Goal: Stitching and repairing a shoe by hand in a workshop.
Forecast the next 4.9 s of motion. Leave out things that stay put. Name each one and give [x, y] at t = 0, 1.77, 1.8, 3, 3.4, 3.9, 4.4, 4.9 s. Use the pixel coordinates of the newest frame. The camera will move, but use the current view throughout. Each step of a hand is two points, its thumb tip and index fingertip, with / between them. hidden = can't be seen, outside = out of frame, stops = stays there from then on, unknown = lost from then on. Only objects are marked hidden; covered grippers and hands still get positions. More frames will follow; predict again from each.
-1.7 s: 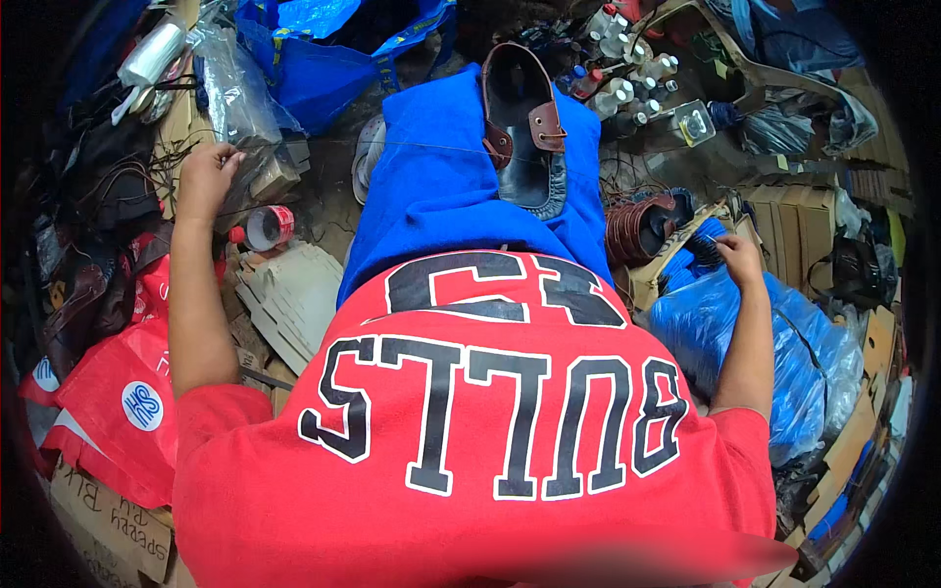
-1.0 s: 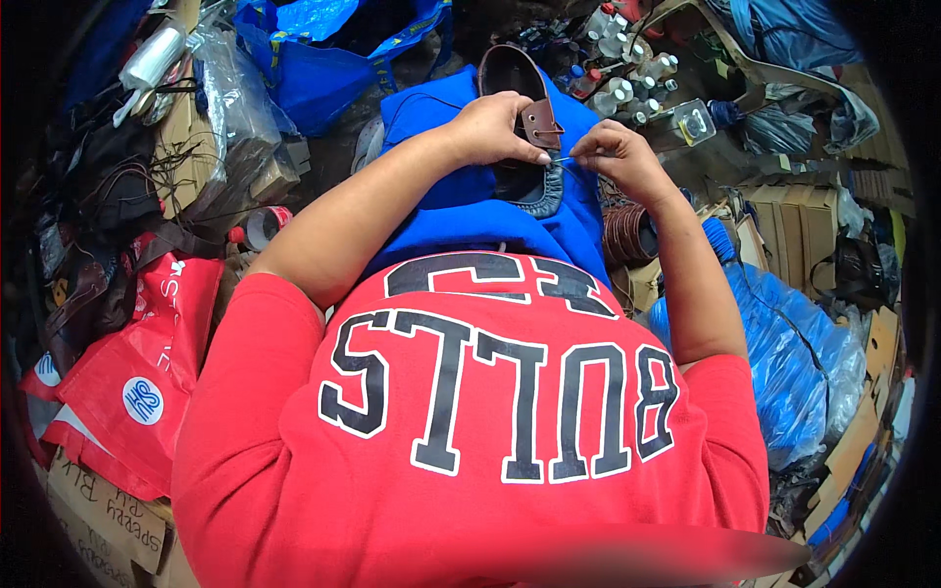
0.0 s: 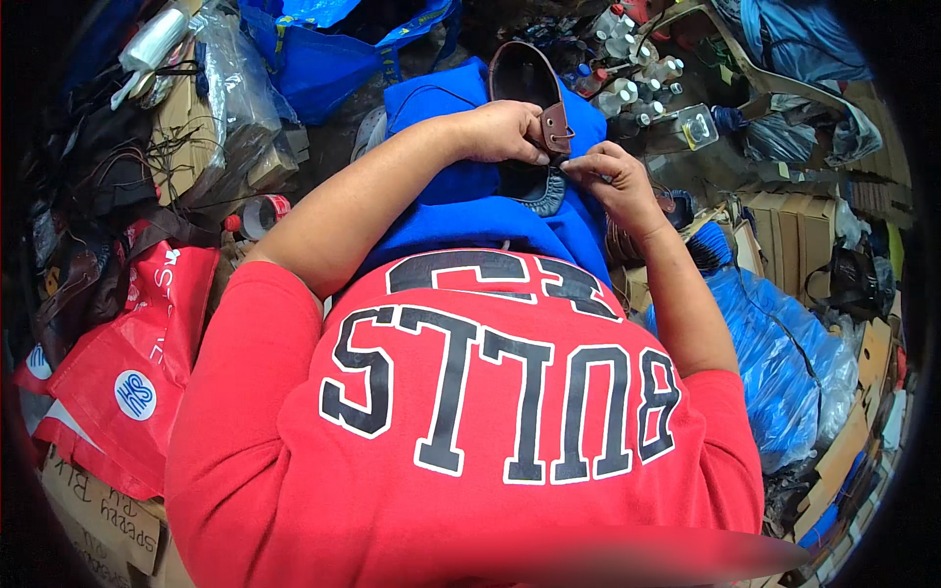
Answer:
brown and black leather shoe: [529, 128] [506, 120] [506, 120] [530, 128] stops
needle with black thread: [562, 166] [603, 205] [606, 205] [557, 162] [583, 170] [569, 162] stops
left hand: [543, 167]/[552, 156] [425, 60]/[446, 113] [423, 62]/[433, 120] [550, 154]/[549, 125] [537, 156]/[548, 132] [538, 148]/[549, 136] stops
right hand: [576, 178]/[566, 166] [604, 203]/[613, 218] [605, 204]/[616, 219] [559, 174]/[574, 175] [595, 183]/[593, 177] [581, 170]/[574, 160] stops

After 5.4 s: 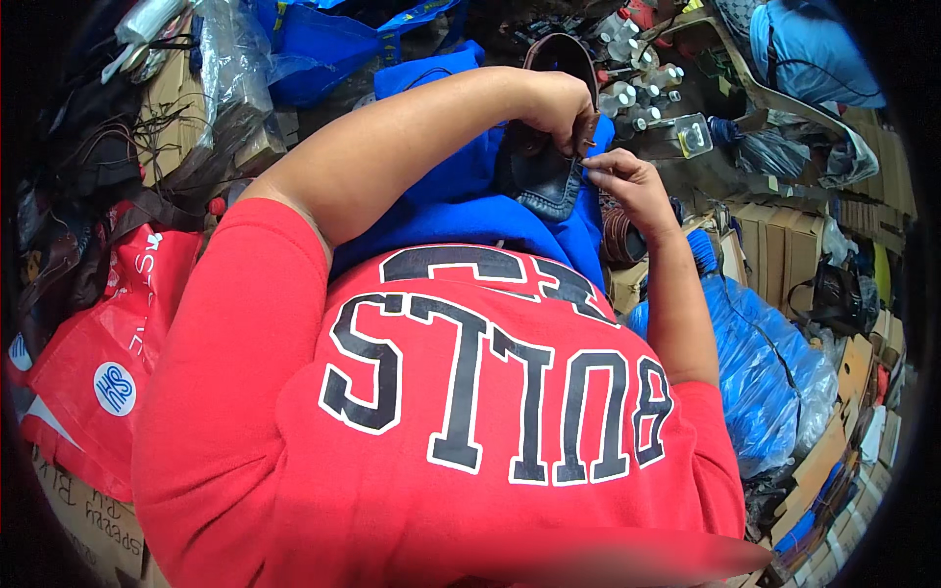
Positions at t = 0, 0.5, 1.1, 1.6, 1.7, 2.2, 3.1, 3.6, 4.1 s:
brown and black leather shoe: [550, 128] [531, 120] [534, 119] [533, 119] [532, 118] [530, 118] [526, 123] stops
needle with black thread: [582, 165] [559, 155] [555, 153] [554, 151] [554, 151] [553, 151] [546, 163] [570, 165] [603, 148]
left hand: [559, 156]/[577, 145] [447, 81]/[493, 67] [514, 151]/[524, 147] [509, 144]/[520, 145] [510, 144]/[520, 145] [517, 155]/[530, 149] [527, 164]/[534, 151] [500, 162]/[504, 162] [518, 161]/[518, 159]
right hand: [587, 179]/[584, 167] [573, 179]/[564, 159] [577, 169]/[563, 154] [590, 173]/[563, 154] [590, 173]/[563, 154] [577, 174]/[560, 154] [552, 168]/[552, 159] [570, 171]/[572, 163] [607, 148]/[612, 147]

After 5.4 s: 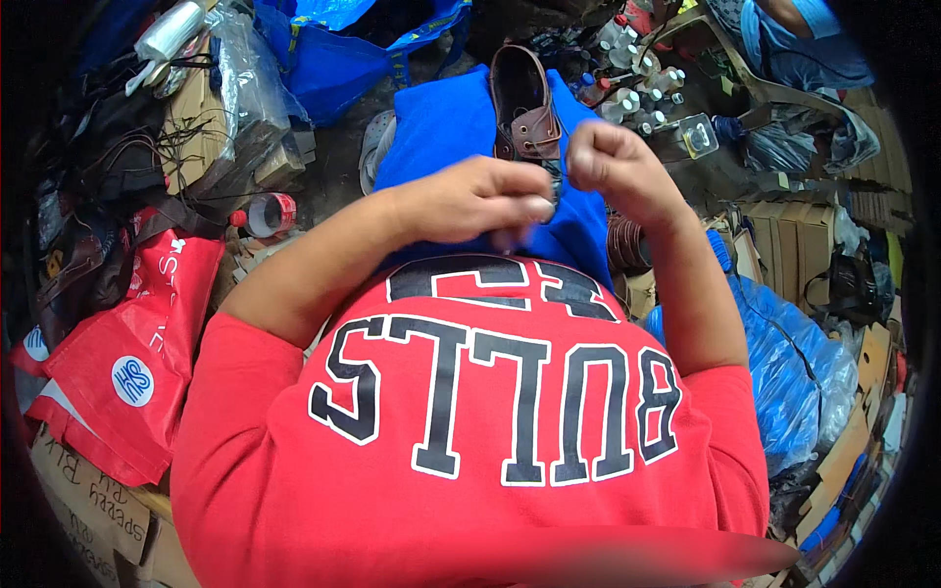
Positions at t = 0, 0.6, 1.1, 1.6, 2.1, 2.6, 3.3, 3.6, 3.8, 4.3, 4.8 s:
needle with black thread: [568, 165] [678, 245] [571, 160] [566, 168] [560, 173] [552, 169] [645, 156] [606, 187] [612, 192] [643, 196] [563, 165]
left hand: [530, 212]/[526, 210] [247, 66]/[248, 59] [543, 158]/[547, 129] [544, 164]/[544, 147] [536, 170]/[549, 162] [533, 154]/[546, 145] [444, 124]/[447, 116] [476, 63]/[506, 104] [443, 62]/[443, 112] [349, 115]/[355, 93] [554, 156]/[548, 131]
right hand: [580, 161]/[579, 170] [679, 249]/[680, 241] [584, 168]/[576, 157] [575, 180]/[570, 168] [586, 186]/[568, 178] [576, 177]/[563, 176] [725, 181]/[709, 148] [611, 197]/[617, 207] [610, 198]/[626, 213] [679, 193]/[672, 184] [562, 173]/[566, 167]

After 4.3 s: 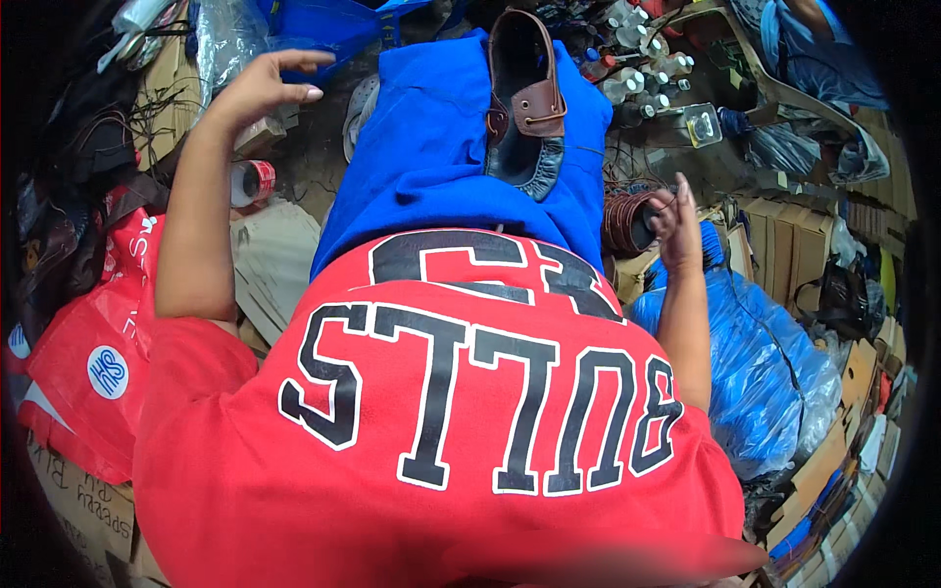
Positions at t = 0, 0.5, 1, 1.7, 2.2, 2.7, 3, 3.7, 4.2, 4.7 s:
brown and black leather shoe: [525, 107] [530, 111] [528, 107] [525, 109] [535, 108] [555, 120] [560, 121] [564, 129] [562, 127] [554, 124]
needle with black thread: [641, 182] [560, 145] [579, 175] [567, 145] [585, 144] [598, 155] [603, 155] [608, 165] [607, 163] [598, 157]
left hand: [330, 81]/[338, 58] [551, 135]/[546, 107] [545, 136]/[547, 120] [510, 124]/[534, 121] [564, 142]/[564, 126] [568, 142]/[582, 136] [576, 142]/[589, 139] [602, 140]/[593, 144] [612, 150]/[591, 143] [580, 148]/[579, 139]
right hand: [680, 184]/[672, 174] [558, 154]/[563, 147] [594, 194]/[610, 201] [597, 159]/[582, 144] [616, 159]/[593, 144] [624, 170]/[607, 160] [636, 171]/[613, 155] [623, 182]/[612, 165] [625, 182]/[616, 166] [621, 173]/[611, 158]

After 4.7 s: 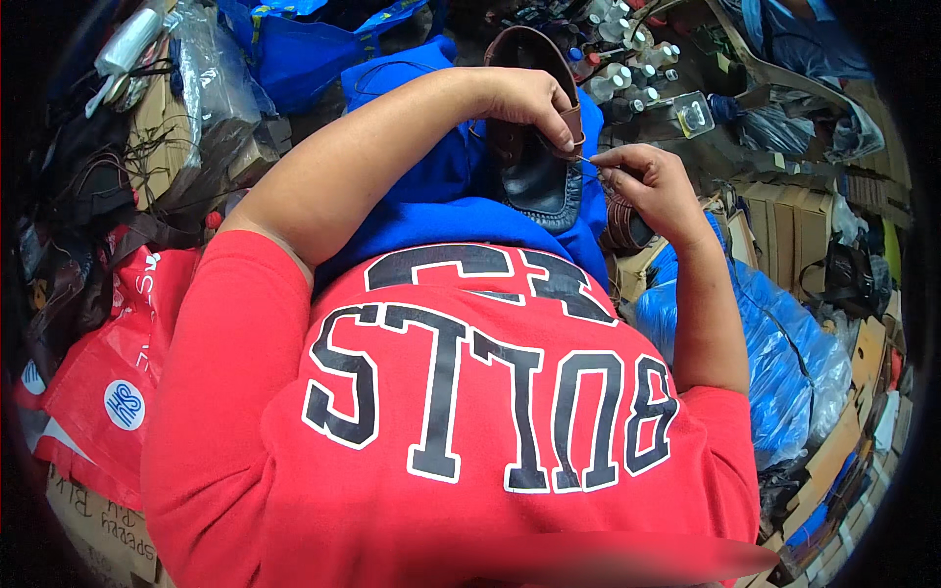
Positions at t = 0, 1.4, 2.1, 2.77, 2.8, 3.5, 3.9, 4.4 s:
brown and black leather shoe: [537, 131] [518, 116] [339, 66] [334, 65] [333, 63] [330, 75] [340, 68] [345, 68]
needle with black thread: [585, 159] [650, 203] [585, 44] hidden hidden hidden hidden hidden
dark-handled awl: hidden hidden hidden hidden hidden hidden outside [425, 67]
left hand: [566, 152]/[565, 143] [554, 140]/[531, 118] [358, 77]/[356, 68] [355, 84]/[345, 74] [355, 81]/[347, 73] [349, 99]/[352, 91] [367, 73]/[377, 72] [374, 74]/[375, 72]
right hand: [609, 173]/[598, 159] [656, 205]/[657, 192] [586, 48]/[584, 47] unknown

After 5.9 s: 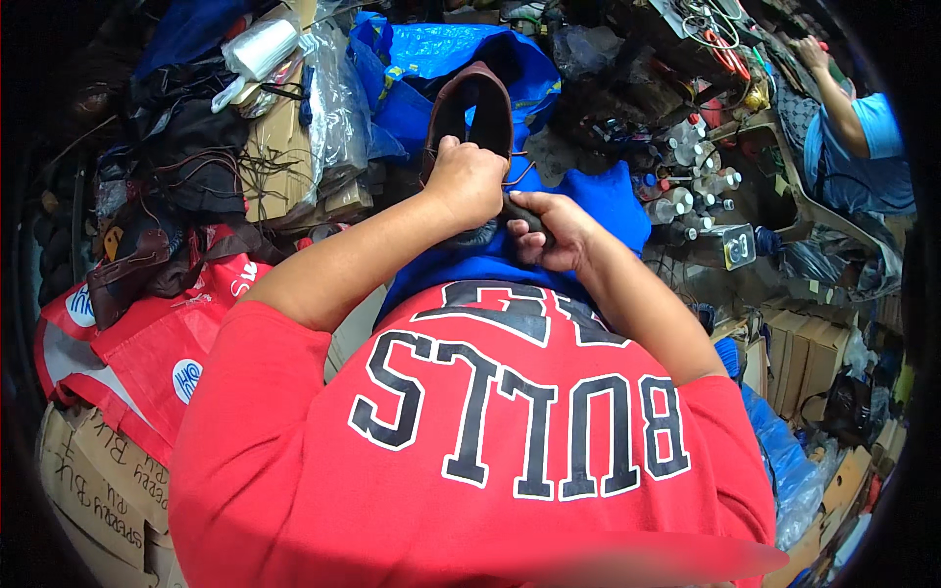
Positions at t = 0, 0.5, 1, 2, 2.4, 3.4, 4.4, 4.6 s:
brown and black leather shoe: [470, 151] [465, 166] [465, 155] [465, 169] stops
dark-handled awl: [519, 213] [510, 207] [517, 218] [538, 204] [528, 202] [517, 211] [506, 208] [511, 215]
left hand: [497, 186]/[490, 183] [498, 192]/[487, 184] [497, 187]/[489, 184] [495, 167]/[500, 169] [496, 169]/[496, 172] [504, 196]/[491, 191] [495, 188]/[486, 187] [494, 187]/[485, 186]
right hand: [510, 194]/[504, 212] [526, 233]/[518, 206] [514, 200]/[506, 201] [542, 222]/[544, 199] [531, 217]/[531, 196] [525, 232]/[524, 212] [506, 210]/[503, 201] [512, 208]/[510, 197]

